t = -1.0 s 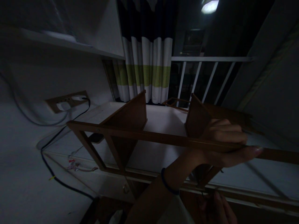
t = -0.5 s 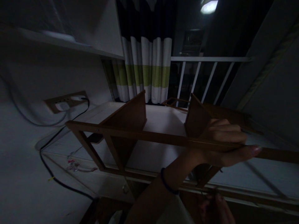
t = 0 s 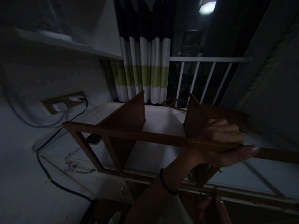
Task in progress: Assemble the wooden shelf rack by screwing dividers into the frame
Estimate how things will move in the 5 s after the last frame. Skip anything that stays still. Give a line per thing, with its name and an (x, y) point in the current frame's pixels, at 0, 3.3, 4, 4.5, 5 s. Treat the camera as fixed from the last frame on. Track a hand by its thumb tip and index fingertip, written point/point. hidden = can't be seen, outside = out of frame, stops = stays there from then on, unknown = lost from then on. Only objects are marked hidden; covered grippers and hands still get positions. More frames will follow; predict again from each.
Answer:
left hand: (261, 152)/(230, 152) (238, 143)/(239, 135) (236, 135)/(235, 129) (228, 130)/(210, 131) (227, 127)/(213, 131)

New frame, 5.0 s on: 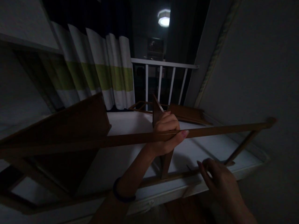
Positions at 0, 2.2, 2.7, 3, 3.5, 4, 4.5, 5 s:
brown wooden divider panel: (187, 114) (187, 114) (187, 114) (187, 114) (187, 114) (185, 111) (185, 114) (186, 121)
small metal hex key: (193, 169) hidden (241, 145) (227, 130) hidden hidden hidden hidden
left hand: (186, 132)/(175, 138) (145, 134)/(139, 117) unknown

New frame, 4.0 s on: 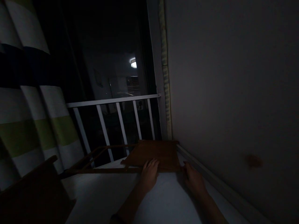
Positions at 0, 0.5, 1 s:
brown wooden divider panel: (154, 155) (155, 160) (156, 174)
left hand: (155, 173)/(160, 162) (156, 171)/(158, 167) (156, 187)/(156, 186)
right hand: (186, 171)/(183, 166) (184, 176)/(179, 172) (184, 177)/(180, 172)

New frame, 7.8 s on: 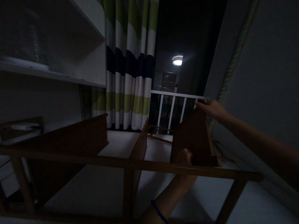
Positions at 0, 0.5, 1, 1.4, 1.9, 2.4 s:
brown wooden divider panel: hidden (195, 143) (206, 151) (208, 158) (204, 161) (202, 158)

